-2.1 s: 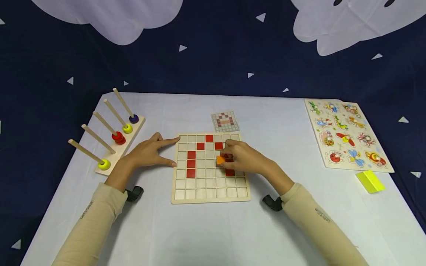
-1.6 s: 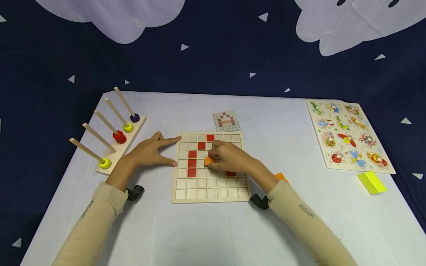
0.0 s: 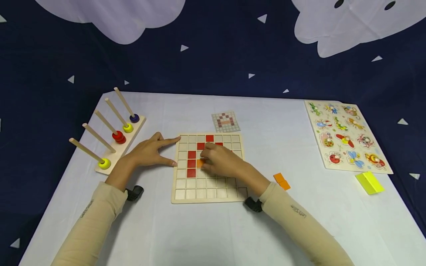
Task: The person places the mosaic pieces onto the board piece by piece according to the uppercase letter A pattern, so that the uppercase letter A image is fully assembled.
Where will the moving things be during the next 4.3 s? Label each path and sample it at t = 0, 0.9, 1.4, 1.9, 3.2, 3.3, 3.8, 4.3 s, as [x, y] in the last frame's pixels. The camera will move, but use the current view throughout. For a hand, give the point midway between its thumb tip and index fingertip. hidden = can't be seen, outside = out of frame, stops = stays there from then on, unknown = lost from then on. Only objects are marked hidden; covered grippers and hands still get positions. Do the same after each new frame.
orange square mosaic tile: [279, 177] [279, 177] [279, 177] [278, 177] [246, 163] [242, 163] [224, 161] [213, 162]
right hand: [202, 164] [254, 169] [276, 176] [281, 179] [247, 168] [243, 167] [226, 164] [215, 166]

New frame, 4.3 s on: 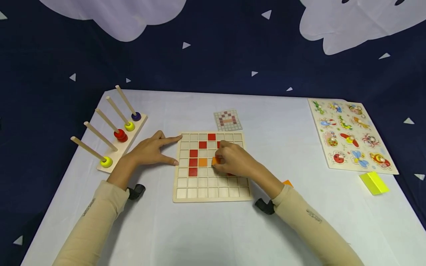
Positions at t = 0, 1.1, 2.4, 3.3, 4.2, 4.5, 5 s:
orange square mosaic tile: [288, 183] [288, 183] [288, 186] [287, 188] [266, 178] [255, 174] [240, 168]
right hand: [217, 165] [214, 163] [284, 189] [286, 191] [266, 181] [255, 177] [239, 171]

